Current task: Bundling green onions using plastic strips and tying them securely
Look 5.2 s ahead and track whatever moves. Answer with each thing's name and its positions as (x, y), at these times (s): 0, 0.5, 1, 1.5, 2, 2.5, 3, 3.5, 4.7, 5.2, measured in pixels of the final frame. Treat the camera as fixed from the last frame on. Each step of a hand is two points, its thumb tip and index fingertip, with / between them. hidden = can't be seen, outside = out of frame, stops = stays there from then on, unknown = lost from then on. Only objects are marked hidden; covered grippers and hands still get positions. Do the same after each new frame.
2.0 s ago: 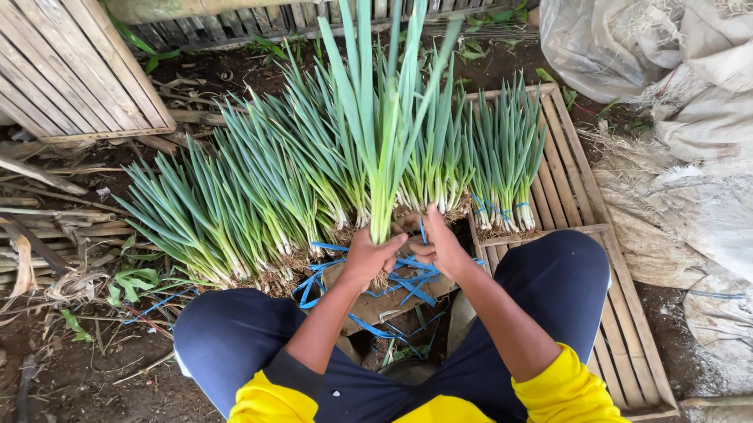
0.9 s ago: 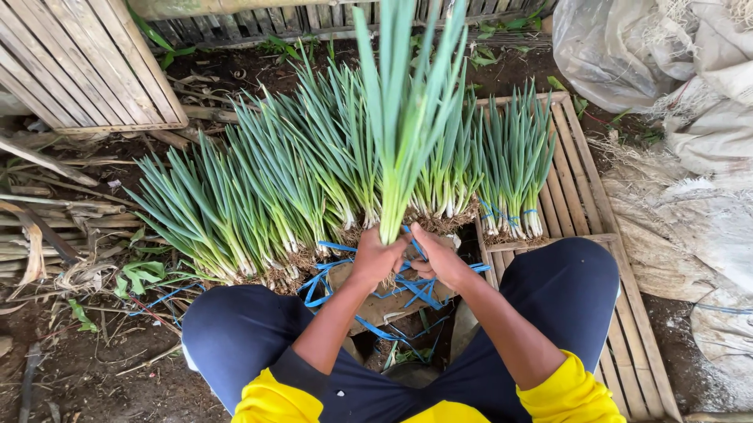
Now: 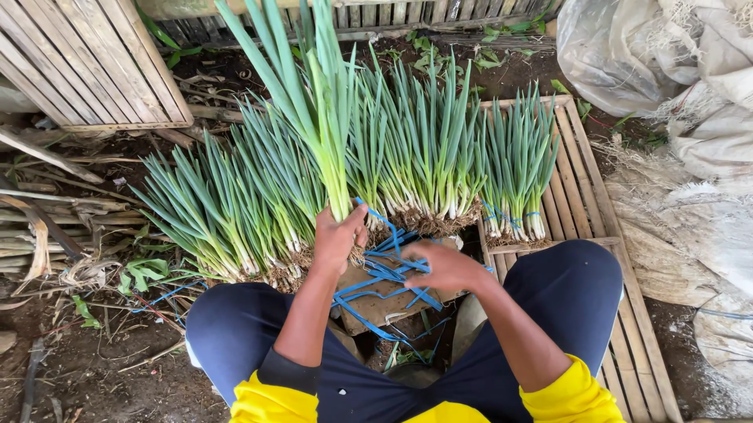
bunch of green onions: (324, 127) (388, 139) (321, 125) (386, 141) (460, 164) (461, 166) (466, 164) (443, 155) (403, 153) (393, 175)
blue plastic strip: (389, 228) (401, 232) (400, 217) (420, 213) (398, 215) (385, 221) (381, 229) (376, 226) (406, 231) (409, 246)
left hand: (361, 206)/(365, 206) (398, 226)/(395, 232) (360, 204)/(361, 209) (394, 223)/(393, 230) (419, 244)/(410, 232) (415, 258)/(413, 226) (418, 260)/(423, 234) (411, 243)/(403, 254) (398, 217)/(404, 238) (398, 227)/(406, 247)
right hand: (407, 282)/(402, 257) (403, 249)/(404, 242) (426, 223)/(418, 222) (429, 217)/(423, 215) (415, 225)/(412, 218) (412, 232)/(404, 227) (412, 240)/(404, 236) (411, 236)/(407, 231) (415, 240)/(411, 233) (414, 239)/(400, 239)

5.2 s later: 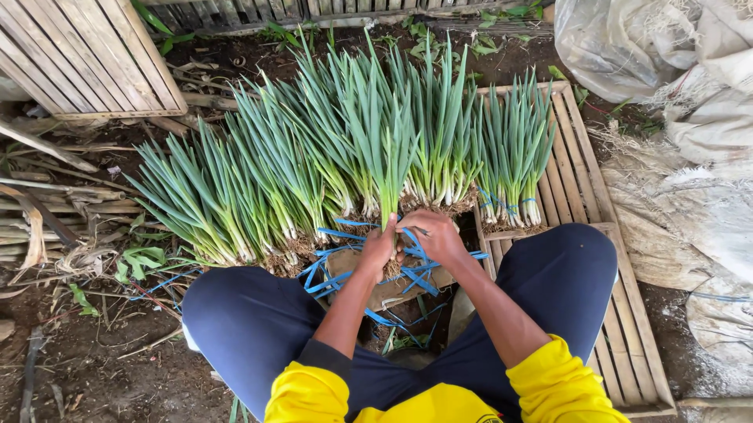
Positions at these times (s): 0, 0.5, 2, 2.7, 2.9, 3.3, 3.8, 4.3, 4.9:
bunch of green onions: (388, 162) (390, 167) (396, 164) (400, 167) stops
blue plastic strip: (405, 233) (399, 241) (401, 228) (395, 224) (394, 224) (394, 222) (394, 223) (398, 230) (396, 220)
left hand: (393, 214)/(401, 234) (382, 229)/(394, 241) (392, 232)/(395, 227) (393, 230)/(391, 220) (393, 230)/(392, 209) (392, 228)/(392, 208) (392, 230)/(392, 215) (392, 230)/(400, 208) (397, 230)/(397, 224)

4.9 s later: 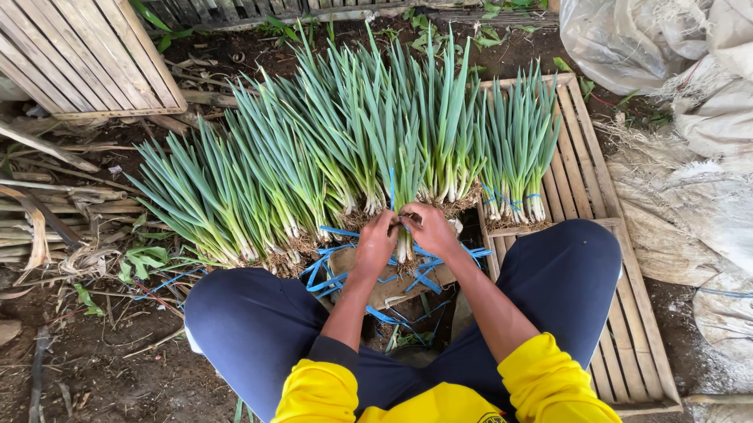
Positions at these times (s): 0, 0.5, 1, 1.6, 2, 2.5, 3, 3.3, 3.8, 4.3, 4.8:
blue plastic strip: (395, 215) (397, 219) (396, 221) (395, 226) (389, 242) (390, 248) stops
left hand: (397, 225)/(397, 219) (392, 221)/(396, 220) (389, 219)/(390, 217) (385, 219)/(391, 216) (376, 237)/(378, 238) (376, 245)/(376, 247) (375, 249)/(373, 251) (378, 249)/(376, 253) (374, 252)/(374, 244) (384, 241)/(386, 242) (391, 245)/(393, 245)
right hand: (404, 221)/(400, 215) (405, 223)/(408, 217) (406, 224)/(403, 223) (406, 228)/(404, 230) (399, 248)/(401, 249) (401, 254)/(403, 255) (399, 249)/(399, 247) (396, 250)/(396, 246) (398, 247)/(396, 243) stops

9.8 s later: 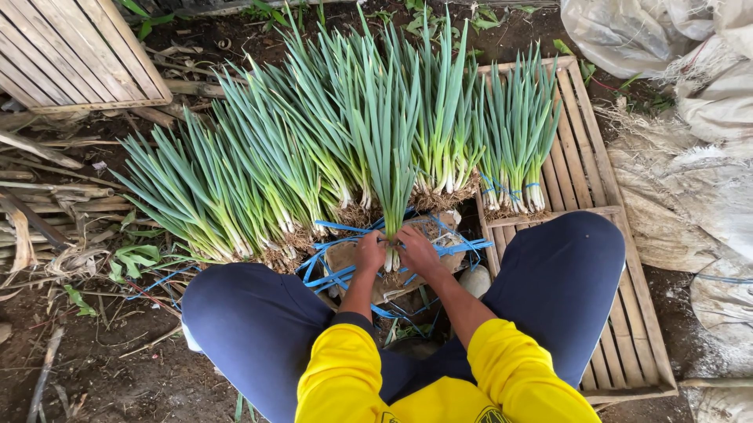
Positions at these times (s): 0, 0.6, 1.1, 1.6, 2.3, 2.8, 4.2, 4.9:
bunch of green onions: (391, 160) (389, 159) (391, 158) (391, 159) (391, 158) (392, 158) (392, 158) (369, 130)
blue plastic strip: (391, 241) (390, 244) (392, 244) (392, 243) (392, 243) (393, 243) (395, 243) (393, 222)
left hand: (381, 241)/(384, 239) (375, 241)/(375, 245) (378, 239)/(379, 242) (375, 239)/(378, 243) (378, 238)/(379, 243) (377, 238)/(376, 244) (351, 219)/(358, 220) (415, 162)/(378, 164)
right hand: (393, 246)/(395, 243) (401, 245)/(403, 245) (398, 250)/(401, 245) (402, 242)/(404, 244) (405, 246)/(405, 239) (408, 243)/(408, 246) (386, 250)/(399, 249) (389, 254)/(387, 218)

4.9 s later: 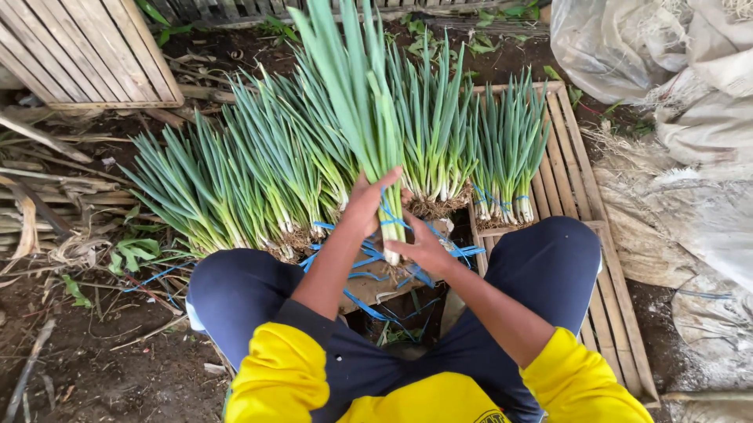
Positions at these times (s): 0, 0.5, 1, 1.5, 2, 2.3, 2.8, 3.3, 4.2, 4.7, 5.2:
bunch of green onions: (371, 129) (319, 133) (306, 143) (297, 143) (303, 140) (317, 139) (335, 139) (355, 140) (352, 145) (366, 140) (361, 149)
blue plastic strip: (391, 217) (360, 220) (361, 220) (358, 218) (362, 211) (361, 204) (367, 204) (375, 204) stops
left hand: (414, 159)/(377, 163) (360, 178)/(346, 170) (353, 177)/(324, 164) (346, 179)/(304, 180) (352, 186)/(306, 172) (350, 187)/(307, 167) (356, 181)/(319, 160) (371, 186)/(337, 152) (366, 185)/(337, 157) (372, 192)/(346, 158) (370, 194)/(347, 165)
right hand: (387, 248)/(385, 214) (360, 267)/(373, 235) (376, 245)/(382, 234) (365, 257)/(366, 244) (367, 241)/(369, 240) (372, 237)/(372, 238) (380, 238)/(377, 235) (375, 251)/(379, 248) (369, 254)/(374, 258) (364, 259)/(374, 245) (366, 254)/(378, 263)

